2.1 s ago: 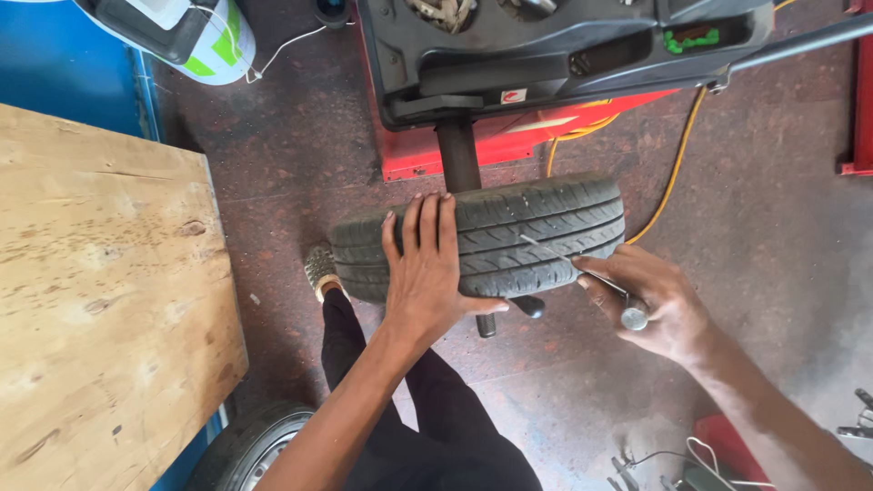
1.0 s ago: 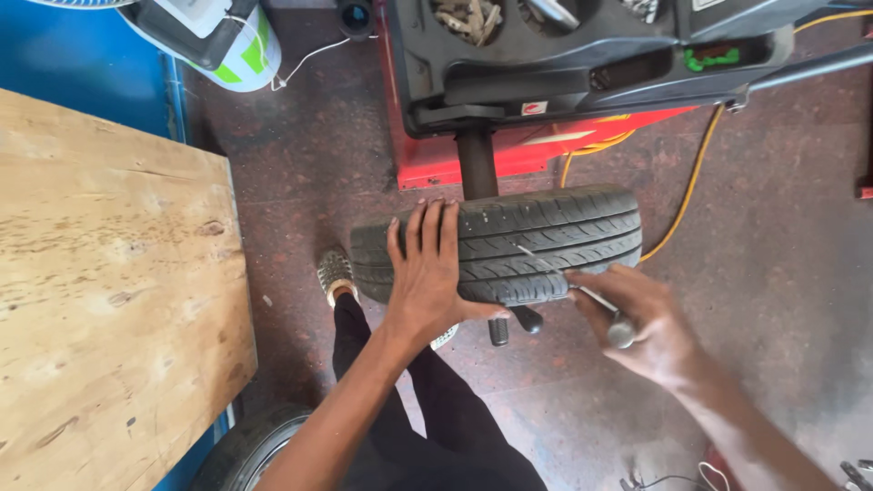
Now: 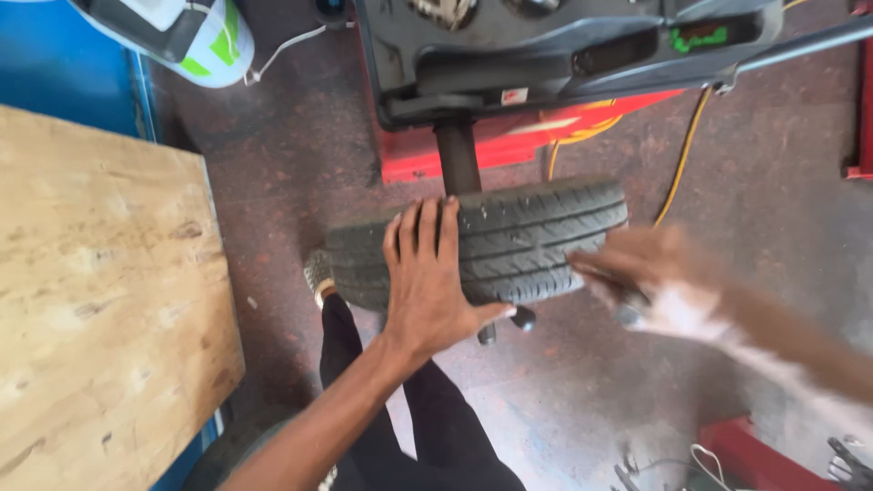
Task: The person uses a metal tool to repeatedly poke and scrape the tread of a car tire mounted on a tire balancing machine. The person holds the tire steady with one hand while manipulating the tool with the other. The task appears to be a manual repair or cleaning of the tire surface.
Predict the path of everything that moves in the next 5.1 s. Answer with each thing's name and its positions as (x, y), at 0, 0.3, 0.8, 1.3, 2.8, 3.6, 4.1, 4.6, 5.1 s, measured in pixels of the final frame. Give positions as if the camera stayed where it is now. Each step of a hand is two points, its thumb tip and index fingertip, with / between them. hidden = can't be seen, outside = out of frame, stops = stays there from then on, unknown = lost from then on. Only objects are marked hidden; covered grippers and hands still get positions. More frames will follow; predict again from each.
metal screwdriver-like tool: (589, 273) (580, 268) (590, 304) (594, 286) (573, 277) (547, 252) (576, 262) (577, 264) (585, 257)
left hand: (509, 311)/(448, 200) (512, 309)/(449, 197) (509, 332)/(447, 199) (522, 313)/(452, 200) (512, 323)/(451, 205) (515, 321)/(470, 200) (504, 323)/(438, 207) (525, 319)/(462, 208) (535, 314)/(477, 200)
right hand: (590, 279)/(579, 263) (583, 268)/(575, 254) (586, 311)/(591, 291) (597, 299)/(591, 278) (578, 296)/(579, 268) (542, 262)/(546, 241) (569, 276)/(565, 255) (583, 294)/(579, 251) (578, 270)/(571, 245)

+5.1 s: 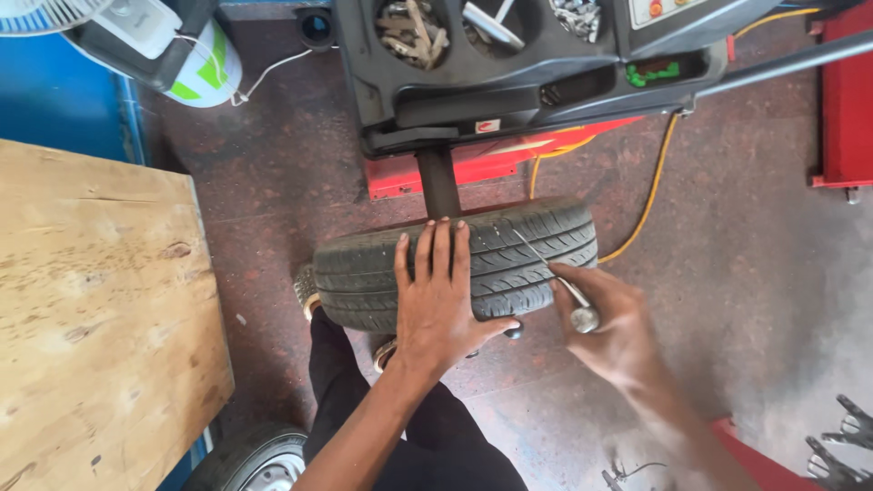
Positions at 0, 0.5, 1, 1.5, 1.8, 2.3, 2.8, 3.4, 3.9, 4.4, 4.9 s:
metal screwdriver-like tool: (557, 274) (543, 291) (545, 288) (534, 274) (543, 271) (560, 264) (537, 288) (565, 266) (532, 277) (531, 229) (521, 266)
left hand: (515, 327)/(458, 224) (512, 338)/(454, 233) (489, 336)/(422, 229) (499, 333)/(432, 227) (502, 328)/(441, 224) (504, 326)/(441, 223) (508, 328)/(444, 225) (481, 331)/(414, 233) (484, 323)/(418, 222) (492, 326)/(428, 224) (498, 326)/(434, 228)
right hand: (551, 286)/(544, 264) (540, 289)/(536, 272) (547, 299)/(546, 276) (530, 283)/(530, 261) (542, 284)/(543, 265) (557, 276)/(540, 254) (535, 294)/(531, 272) (564, 277)/(561, 263) (536, 290)/(540, 272) (550, 254)/(537, 247) (519, 277)/(526, 258)

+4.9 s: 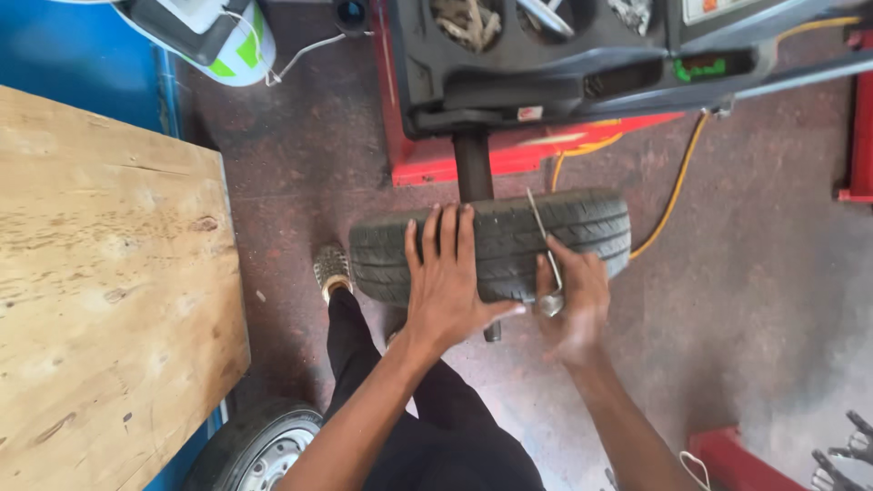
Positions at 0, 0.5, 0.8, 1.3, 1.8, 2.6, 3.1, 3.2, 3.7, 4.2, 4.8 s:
metal screwdriver-like tool: (547, 250) (568, 264) (556, 263) (563, 261) (562, 267) (557, 247) (547, 264) (549, 267) (555, 248) (535, 255) (543, 211)
black car tire on wheel: (490, 250) (487, 249) (486, 248) (484, 247) (485, 253) (484, 252) (488, 248) (485, 246) (478, 242) (475, 240) (467, 240)
right hand: (544, 261)/(553, 242) (562, 274)/(564, 254) (555, 265)/(556, 253) (559, 275)/(563, 253) (563, 272)/(557, 254) (565, 267)/(562, 252) (544, 273)/(551, 255) (546, 278)/(551, 261) (583, 265)/(544, 239) (534, 264)/(535, 244) (562, 238)/(543, 224)

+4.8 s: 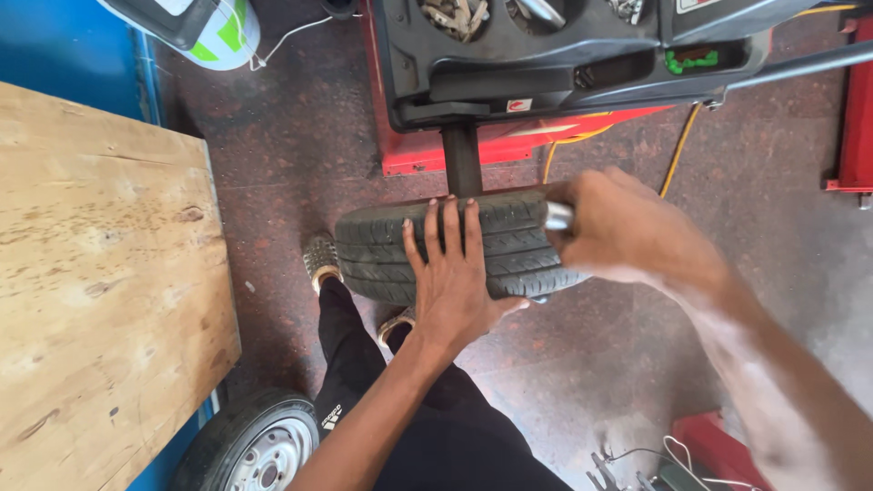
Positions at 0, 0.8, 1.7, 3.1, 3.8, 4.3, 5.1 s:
metal screwdriver-like tool: (551, 220) (549, 262) (543, 280) (559, 272) (538, 265) (556, 230) (554, 270)
left hand: (526, 305)/(466, 202) (517, 307)/(446, 202) (504, 306)/(432, 201) (522, 303)/(454, 205) (506, 305)/(432, 201) (513, 305)/(469, 194) (519, 315)/(473, 201)
right hand: (571, 248)/(550, 232) (550, 273)/(550, 251) (540, 291)/(544, 271) (563, 283)/(558, 266) (537, 281)/(537, 261) (548, 258)/(552, 228) (550, 283)/(548, 263)

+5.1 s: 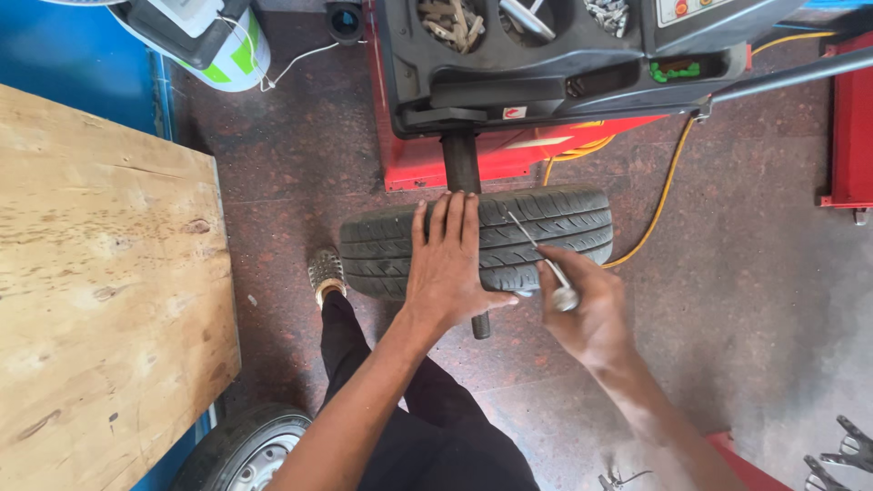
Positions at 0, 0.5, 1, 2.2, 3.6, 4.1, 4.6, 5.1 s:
metal screwdriver-like tool: (543, 255) (537, 255) (544, 249) (577, 260) (568, 243) (552, 250) (557, 249) (527, 258)
left hand: (513, 304)/(466, 194) (516, 296)/(469, 196) (514, 299)/(458, 196) (486, 306)/(423, 214) (492, 303)/(425, 220) (493, 297)/(438, 214) (498, 299)/(444, 218) (497, 302)/(458, 213)
right hand: (540, 268)/(537, 249) (536, 264)/(533, 242) (540, 256)/(545, 237) (576, 273)/(579, 255) (568, 249)/(568, 236) (552, 260)/(554, 243) (549, 256)/(545, 235) (523, 269)/(527, 251)

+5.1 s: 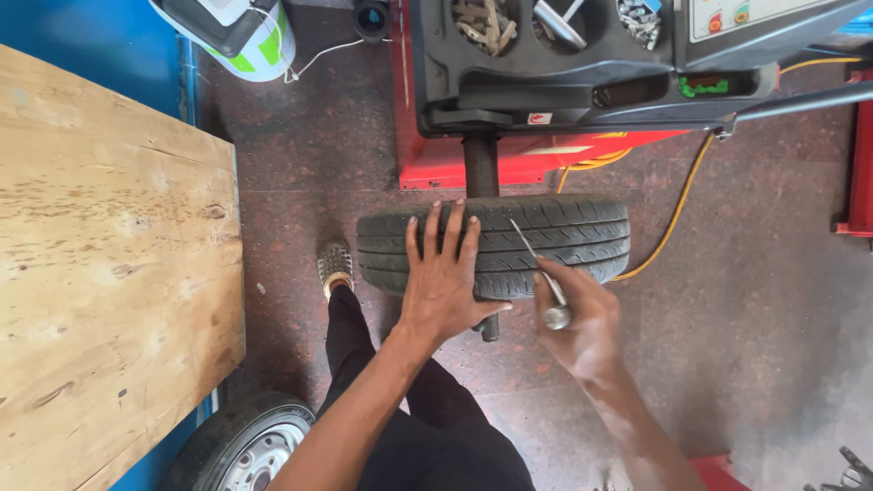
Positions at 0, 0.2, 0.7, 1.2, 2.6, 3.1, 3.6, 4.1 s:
metal screwdriver-like tool: (542, 267) (549, 261) (547, 254) (554, 238) (558, 267) (549, 263) (545, 260) (534, 260)
black car tire on wheel: (492, 248) (491, 248) (478, 239) (471, 253) (486, 245) stops
left hand: (507, 309)/(472, 216) (508, 310)/(471, 218) (508, 303)/(485, 216) (525, 314)/(505, 222) (513, 312)/(472, 204) (508, 313)/(472, 213) (504, 316)/(453, 204) (511, 308)/(465, 198)
right hand: (536, 278)/(541, 260) (549, 270)/(550, 255) (543, 290)/(544, 241) (546, 244)/(553, 223) (557, 280)/(556, 258) (551, 276)/(546, 251) (542, 268)/(544, 244) (530, 271)/(532, 249)

